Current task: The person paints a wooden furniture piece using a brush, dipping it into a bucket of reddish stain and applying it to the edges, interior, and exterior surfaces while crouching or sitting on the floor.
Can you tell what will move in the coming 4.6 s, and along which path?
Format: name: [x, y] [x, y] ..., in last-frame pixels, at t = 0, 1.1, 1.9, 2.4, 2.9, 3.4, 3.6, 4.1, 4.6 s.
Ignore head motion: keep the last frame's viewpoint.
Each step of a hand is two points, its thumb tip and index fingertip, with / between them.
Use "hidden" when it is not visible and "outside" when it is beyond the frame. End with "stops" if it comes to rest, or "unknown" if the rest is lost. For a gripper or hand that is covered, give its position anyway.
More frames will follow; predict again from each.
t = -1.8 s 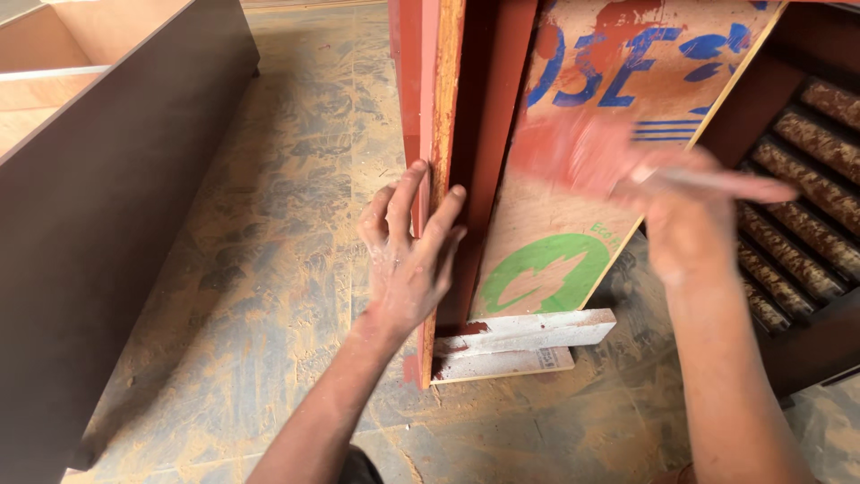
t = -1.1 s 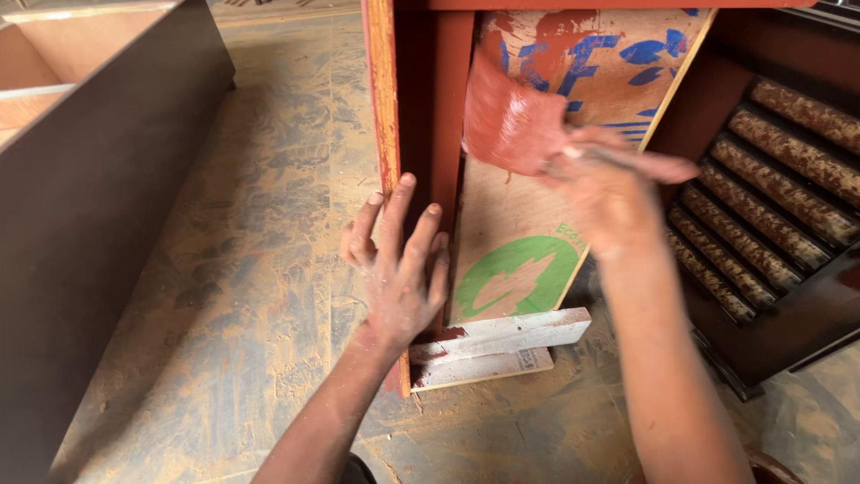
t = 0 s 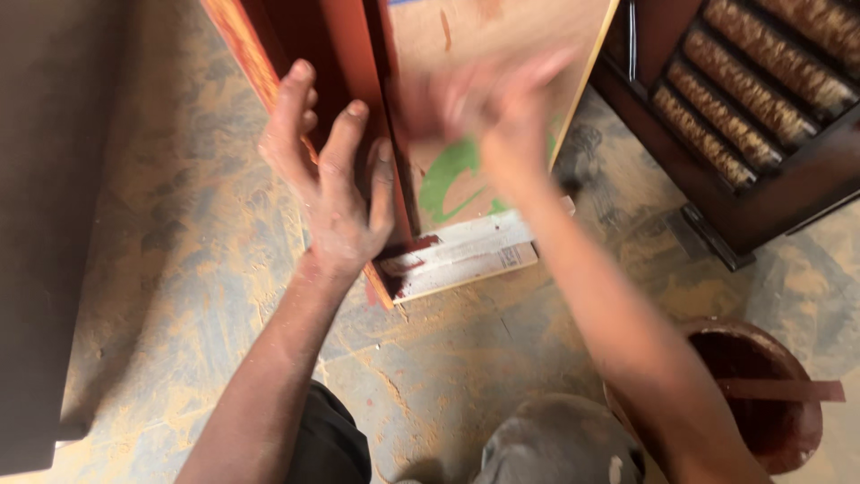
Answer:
wide red-stained paintbrush: [470, 98] [461, 212] [472, 219] [483, 217] [475, 266] [497, 246] [483, 269] [485, 247] [585, 244]
left hand: [372, 137]/[357, 104] [388, 176]/[370, 134] [412, 186]/[420, 160] [419, 187]/[427, 162] [418, 175]/[427, 156] [418, 176]/[425, 158] [416, 175]/[422, 153] [411, 181]/[423, 149] [413, 189]/[433, 163]
right hand: [454, 104]/[462, 93] [466, 218]/[469, 215] [488, 213]/[481, 214] [494, 223]/[485, 224] [494, 256]/[488, 260] [502, 245]/[498, 251] [502, 257]/[494, 262] [501, 248]/[490, 243] [602, 270]/[597, 244]

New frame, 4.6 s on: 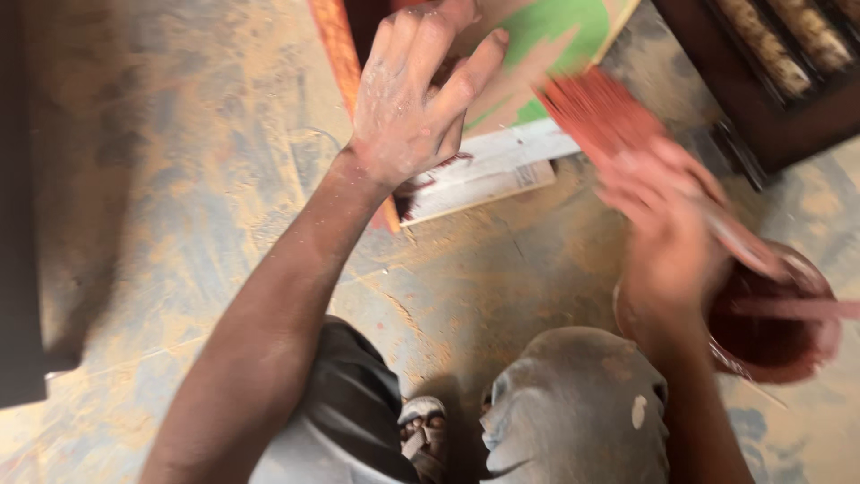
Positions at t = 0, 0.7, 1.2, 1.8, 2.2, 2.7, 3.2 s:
wide red-stained paintbrush: [648, 159] [801, 333] outside [837, 355] outside outside [476, 183]
left hand: [453, 83]/[494, 41] [485, 155]/[556, 121] [517, 156]/[574, 129] [493, 163]/[554, 137] [430, 94]/[461, 45] [408, 55]/outside [411, 33]/outside
right hand: [669, 189]/[661, 158] [790, 318]/[772, 323] outside [851, 340]/[829, 342] outside outside [491, 191]/[482, 185]

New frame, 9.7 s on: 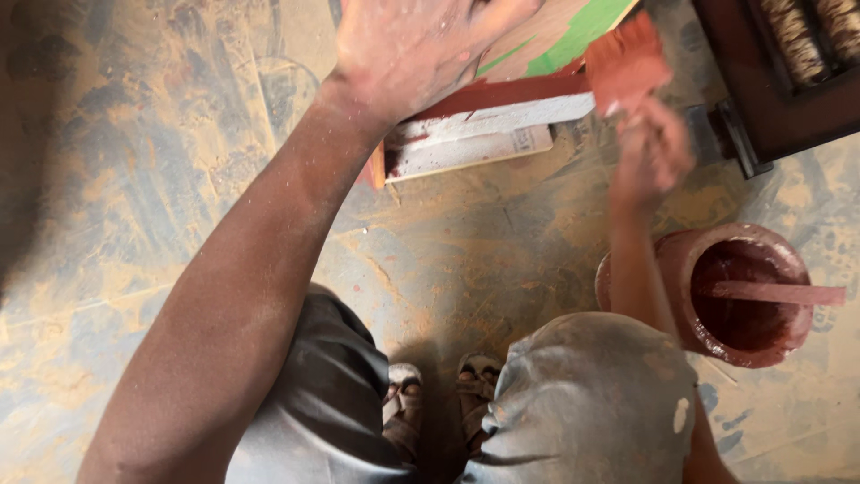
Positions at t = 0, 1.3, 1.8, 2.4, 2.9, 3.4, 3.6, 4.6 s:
wide red-stained paintbrush: [634, 89] [623, 122] outside outside outside outside outside hidden
right hand: [636, 117]/[634, 106] [631, 133]/[629, 119] [774, 32]/[780, 6] outside outside outside outside outside

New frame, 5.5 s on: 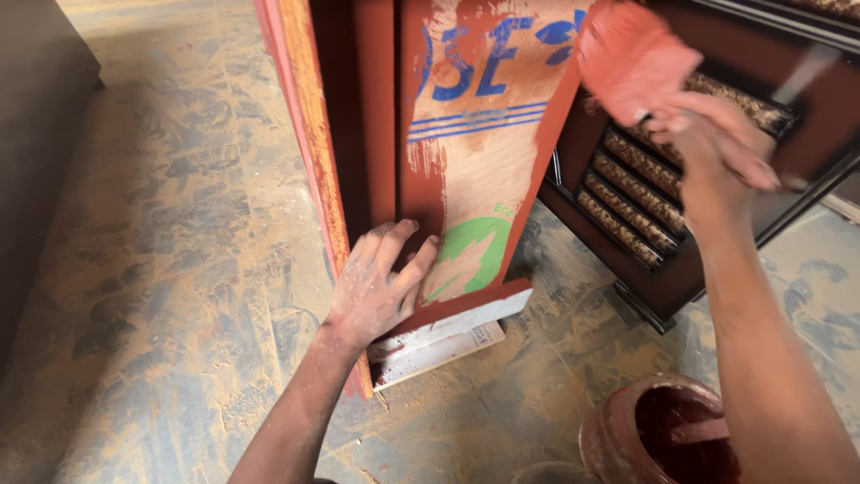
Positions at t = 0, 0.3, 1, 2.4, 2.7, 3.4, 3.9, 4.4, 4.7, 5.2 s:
wide red-stained paintbrush: [668, 94] [575, 79] [651, 76] [520, 81] [559, 121] [506, 113] [457, 288] [461, 237] [447, 347] [425, 340]
left hand: [417, 271]/[434, 240] [418, 265]/[434, 237] [415, 274]/[433, 241] [408, 276]/[426, 239] [414, 274]/[431, 242] [399, 260]/[421, 240] [404, 270]/[418, 238] [410, 270]/[417, 254] [399, 261]/[426, 257] [386, 265]/[424, 262]
right hand: [671, 119]/[662, 103] [580, 116]/[572, 97] [685, 121]/[676, 96] [550, 119]/[541, 91] [573, 155]/[576, 129] [520, 144]/[509, 117] [467, 265]/[459, 266] [478, 263]/[474, 240] [455, 349]/[449, 346] [440, 345]/[430, 339]

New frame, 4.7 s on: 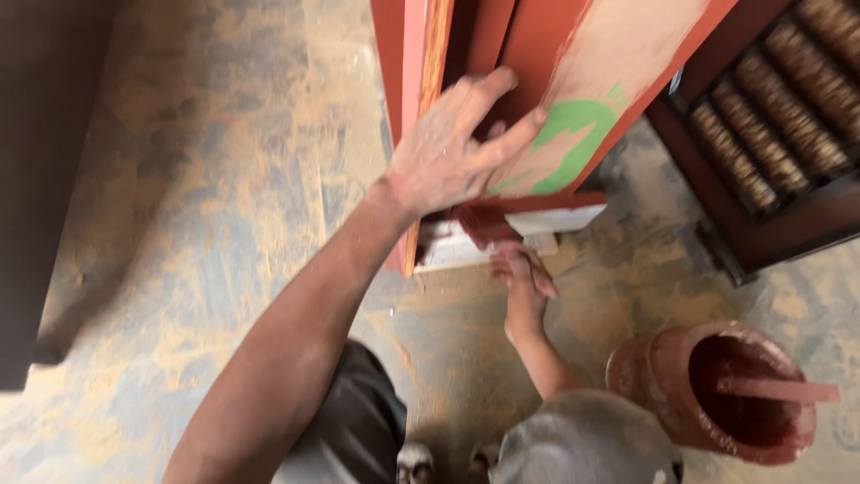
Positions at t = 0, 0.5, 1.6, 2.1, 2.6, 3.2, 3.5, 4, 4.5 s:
wide red-stained paintbrush: [501, 242] [481, 228] [504, 223] [577, 223] [581, 212] [479, 243] [577, 218] [544, 242] [638, 235]
left hand: [490, 117]/[538, 109] [471, 122]/[527, 121] [489, 153]/[525, 127] [483, 143]/[527, 130] [483, 148]/[529, 132] [486, 146]/[528, 126] stops
right hand: [509, 245]/[503, 242] [497, 237]/[487, 228] [534, 237]/[527, 233] [584, 236]/[576, 220] [601, 219]/[599, 216] [488, 263]/[479, 251] [580, 238]/[569, 230] [567, 249]/[564, 246] [672, 251]/[659, 235]

